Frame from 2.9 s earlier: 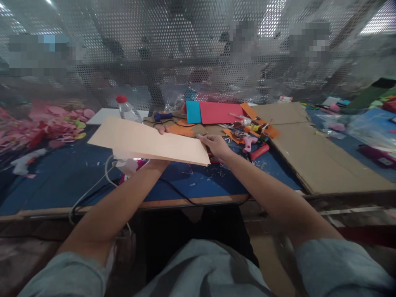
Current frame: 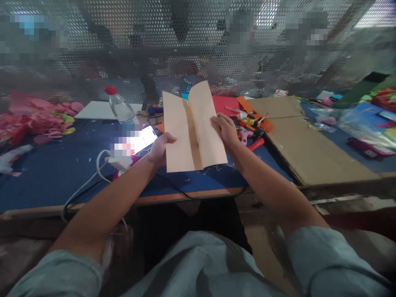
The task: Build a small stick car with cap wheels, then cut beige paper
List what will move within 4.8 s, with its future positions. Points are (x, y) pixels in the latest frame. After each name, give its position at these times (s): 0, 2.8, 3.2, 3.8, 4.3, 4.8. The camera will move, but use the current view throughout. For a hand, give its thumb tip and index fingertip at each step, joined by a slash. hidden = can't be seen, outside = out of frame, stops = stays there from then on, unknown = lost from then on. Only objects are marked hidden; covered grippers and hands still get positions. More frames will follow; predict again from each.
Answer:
beige paper sheet: (194, 132) (172, 121) (181, 119) (187, 119) stops
scissors with red and yellow handles: hidden (220, 195) (213, 191) (209, 189) stops
left hand: (175, 137)/(182, 132) (159, 130)/(163, 116) (161, 132)/(165, 118) (164, 133)/(168, 124) (164, 131)/(161, 131) (165, 134)/(161, 131)
right hand: (210, 116)/(217, 124) (223, 202)/(204, 190) (216, 197)/(201, 185) (212, 194)/(198, 181) stops

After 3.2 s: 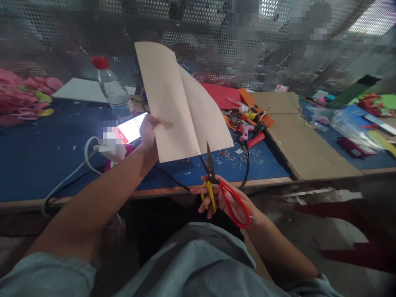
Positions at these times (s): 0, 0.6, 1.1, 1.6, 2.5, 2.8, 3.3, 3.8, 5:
beige paper sheet: (184, 106) (191, 106) (190, 109) (189, 106) (184, 104) (184, 105) (180, 109) (187, 108) (187, 119)
scissors with red and yellow handles: (216, 185) (212, 183) (212, 179) (214, 179) (213, 180) (213, 181) (249, 156) (224, 113) (211, 118)
left hand: (162, 119)/(167, 104) (165, 121)/(169, 110) (164, 118)/(161, 119) (165, 122)/(161, 118) (163, 119)/(165, 109) (163, 118)/(161, 111) (168, 119)/(170, 110) unknown
right hand: (222, 192)/(203, 178) (218, 189)/(201, 175) (214, 188)/(202, 174) (216, 189)/(203, 174) (210, 191)/(202, 173) (211, 192)/(204, 175) (234, 164)/(239, 154) (207, 119)/(216, 110) (199, 120)/(204, 117)

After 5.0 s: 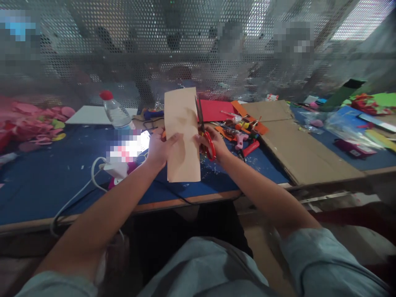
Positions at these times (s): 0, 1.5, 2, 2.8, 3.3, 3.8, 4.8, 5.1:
beige paper sheet: (183, 134) (186, 157) (178, 147) (168, 144) (160, 141) (164, 137) (159, 119) (153, 120)
scissors with red and yellow handles: (204, 132) (201, 135) (201, 135) (199, 135) (204, 133) (220, 122) (209, 131) (196, 145)
left hand: (182, 133)/(175, 126) (182, 141)/(184, 137) (166, 126)/(165, 128) (161, 129)/(162, 132) (147, 124)/(153, 130) unknown
right hand: (192, 135)/(198, 132) (190, 144)/(194, 136) (190, 142)/(194, 136) (189, 144)/(193, 138) (195, 138)/(197, 133) (208, 123)/(212, 122) (197, 132)/(204, 129) (187, 152)/(191, 143)

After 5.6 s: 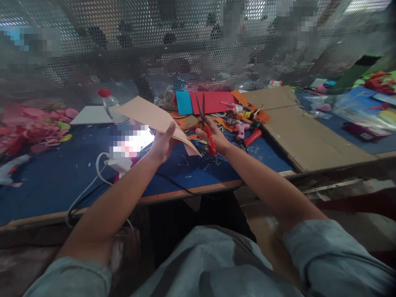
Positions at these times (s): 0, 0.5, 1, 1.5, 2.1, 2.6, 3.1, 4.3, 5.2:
beige paper sheet: (158, 120) (164, 123) (164, 123) (167, 121) (169, 116) (175, 113) (179, 103) (182, 108) (185, 120)
scissors with red and yellow handles: (205, 127) (198, 134) (198, 134) (198, 135) (203, 128) (206, 123) (214, 118) (217, 117) (208, 122)
left hand: (173, 121)/(178, 123) (181, 128)/(180, 126) (187, 133)/(183, 128) unknown
right hand: (192, 132)/(199, 126) (188, 152)/(191, 132) (188, 152)/(192, 134) (188, 151)/(191, 134) (192, 139)/(195, 127) (195, 126)/(201, 121) (204, 116)/(210, 116) (206, 117)/(213, 119) (200, 119)/(199, 124)

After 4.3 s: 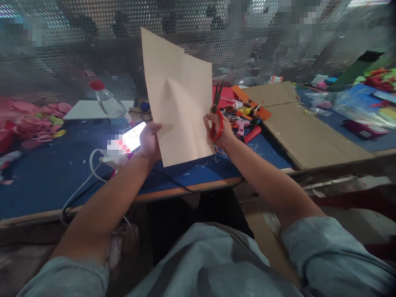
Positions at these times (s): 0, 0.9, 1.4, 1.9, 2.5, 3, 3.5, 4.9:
beige paper sheet: (180, 103) (183, 115) (185, 117) (181, 121) (188, 139) (190, 146) (190, 149) (177, 127)
scissors with red and yellow handles: (216, 113) (207, 118) (207, 140) (208, 117) stops
left hand: (162, 123)/(169, 121) (180, 123)/(180, 119) (188, 128)/(186, 123) (182, 123)/(174, 118) (183, 130)/(184, 128) (184, 127)/(164, 104) (182, 129)/(181, 120) (150, 109)/(144, 98)
right hand: (205, 113)/(212, 115) (199, 114)/(198, 119) (188, 133)/(191, 125) (201, 112)/(199, 119) (197, 117)/(202, 118) (196, 119)/(203, 117) (193, 124)/(200, 120) (195, 120)/(199, 118)

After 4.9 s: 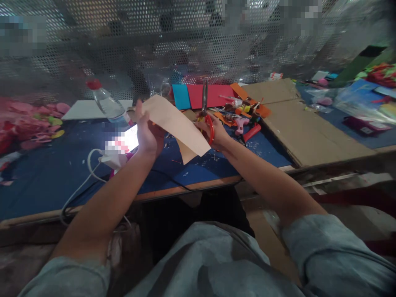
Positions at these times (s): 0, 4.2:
beige paper sheet: (176, 126) (183, 138)
scissors with red and yellow handles: (206, 117) (200, 123)
right hand: (193, 119)/(198, 117) (189, 122)/(191, 123)

